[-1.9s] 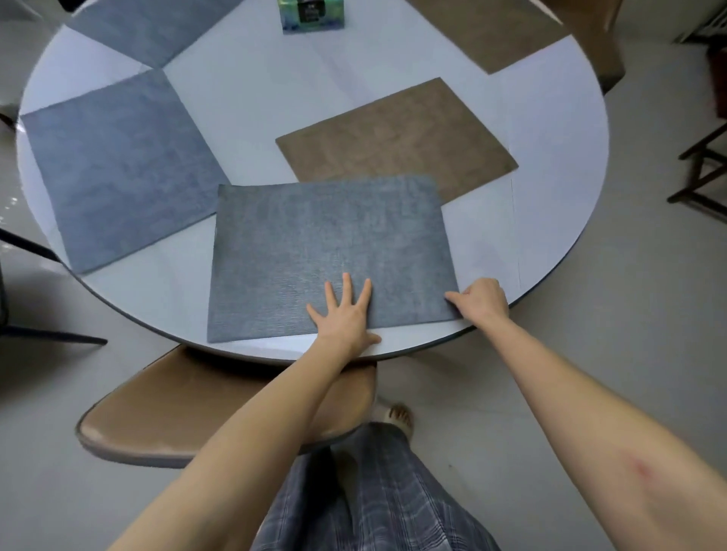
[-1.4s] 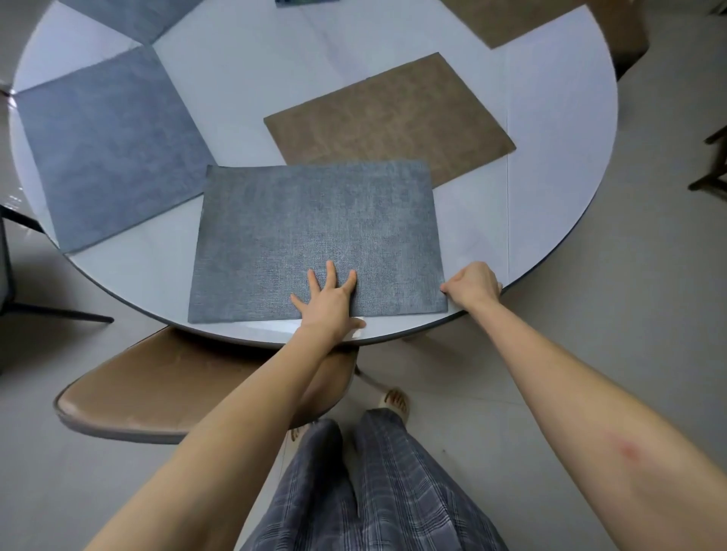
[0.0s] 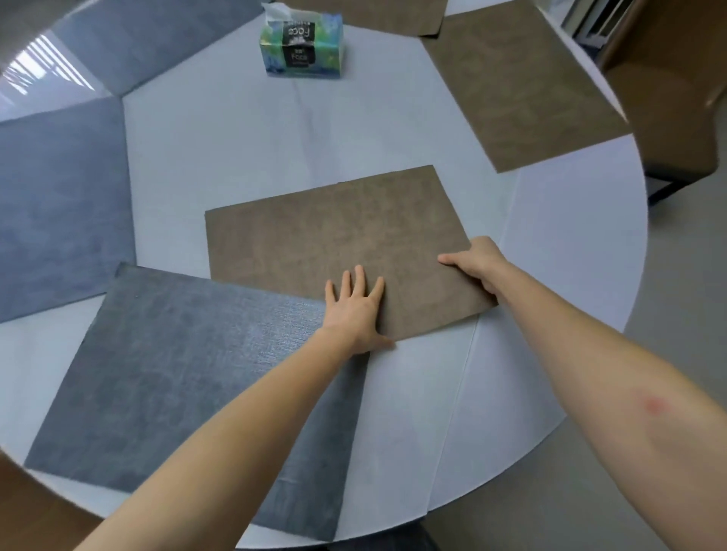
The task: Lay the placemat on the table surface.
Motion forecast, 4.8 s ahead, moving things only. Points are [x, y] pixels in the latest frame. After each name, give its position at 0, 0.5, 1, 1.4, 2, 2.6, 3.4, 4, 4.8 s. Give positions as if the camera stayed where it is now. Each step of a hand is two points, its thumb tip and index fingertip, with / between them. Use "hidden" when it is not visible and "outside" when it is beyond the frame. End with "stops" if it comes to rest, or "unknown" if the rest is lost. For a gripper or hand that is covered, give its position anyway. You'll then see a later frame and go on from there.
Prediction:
grey placemat: [210, 386] [210, 386] [210, 386] [212, 393] [200, 397] [215, 385] stops
brown placemat: [352, 256] [432, 192] [429, 197] [425, 206] stops
left hand: [394, 343]/[379, 272] [420, 300]/[408, 249] [373, 321]/[360, 272] [311, 462]/[310, 362] [303, 474]/[298, 375] [242, 368]/[239, 329] [167, 294]/[181, 270] [146, 291]/[114, 257] [104, 376]/[98, 338]
right hand: [437, 258]/[450, 253] [517, 239]/[510, 238] [469, 291]/[497, 274] [355, 376]/[367, 381] [359, 404]/[354, 423] [278, 344]/[292, 303] [208, 340]/[229, 305] [195, 339]/[225, 307] [127, 391]/[155, 353]

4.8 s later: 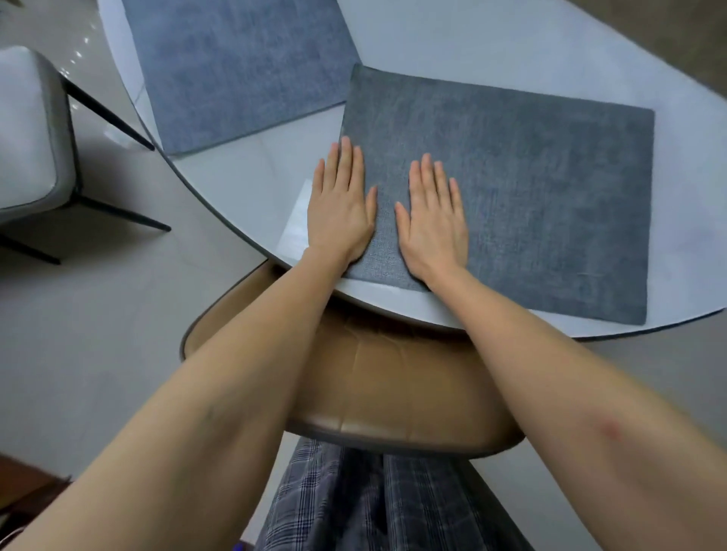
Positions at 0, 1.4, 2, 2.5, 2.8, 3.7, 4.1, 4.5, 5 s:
brown placemat: [676, 28] [676, 28] [676, 28] outside outside outside outside outside outside
left hand: [369, 189]/[351, 152] [535, 270]/[520, 212] [669, 90]/[632, 86] [725, 81]/[680, 88] outside outside outside outside outside
right hand: [400, 203]/[420, 164] [597, 307]/[624, 264] outside outside/[723, 42] outside outside outside outside outside

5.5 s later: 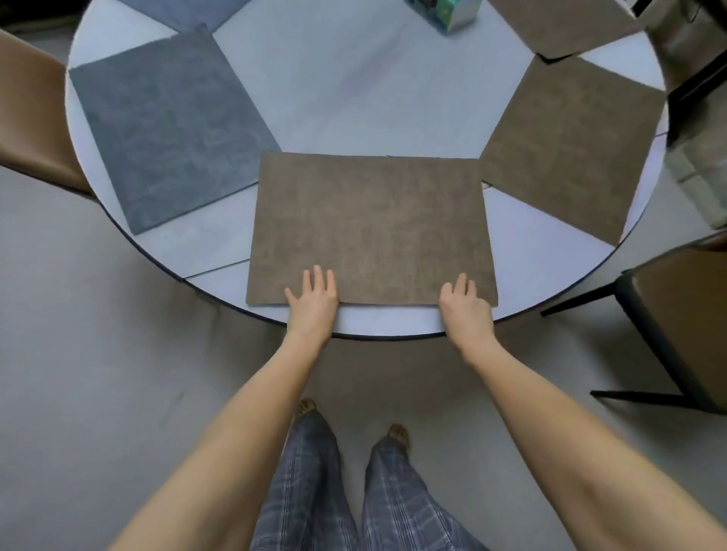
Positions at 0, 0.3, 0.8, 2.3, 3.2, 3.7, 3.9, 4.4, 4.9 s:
left hand: [310, 308]/[324, 269] [314, 307]/[324, 270] [318, 312]/[325, 276] [315, 313]/[326, 276] [339, 299]/[325, 290] [398, 283]/[385, 249] [346, 285]/[323, 254] [319, 299]/[295, 259] [259, 235]/[263, 220]
right hand: [469, 309]/[459, 295] [467, 345]/[459, 328] [470, 337]/[461, 327] [475, 327]/[463, 315] [439, 280]/[447, 250] [446, 282]/[454, 252] [450, 282]/[456, 252] [326, 249]/[327, 219] [312, 230]/[315, 203]

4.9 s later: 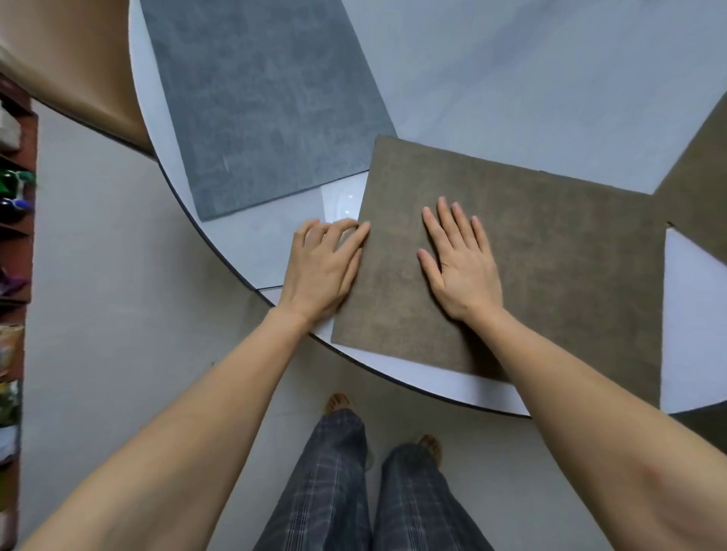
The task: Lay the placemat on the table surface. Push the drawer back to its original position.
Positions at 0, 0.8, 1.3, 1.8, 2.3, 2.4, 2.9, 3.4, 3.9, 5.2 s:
left hand: [358, 247]/[362, 225] [437, 181]/[422, 158] [556, 204]/[515, 174] [576, 279]/[561, 230] [536, 375]/[530, 321] [527, 378]/[524, 325] [519, 401]/[504, 353] outside unknown
right hand: [423, 249]/[430, 210] [498, 201]/[516, 168] [585, 218]/[599, 184] [603, 286]/[625, 249] [618, 374]/[641, 336] [610, 384]/[643, 349] [608, 393]/[635, 351] outside outside outside

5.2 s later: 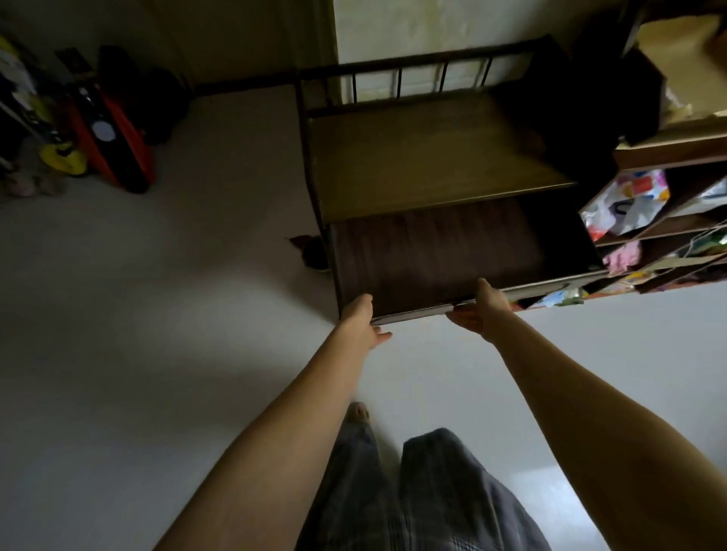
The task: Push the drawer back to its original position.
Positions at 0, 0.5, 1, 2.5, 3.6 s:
dark wooden drawer: [454, 259] [459, 238] [457, 219] [466, 199] [482, 215]
left hand: [373, 295]/[367, 306] [367, 284]/[351, 289] [364, 250]/[353, 252] [437, 180]/[432, 212] [438, 208]/[428, 226]
right hand: [475, 281]/[466, 295] [471, 273]/[462, 283] [458, 245]/[458, 247] [502, 199]/[495, 223] [512, 211]/[500, 229]

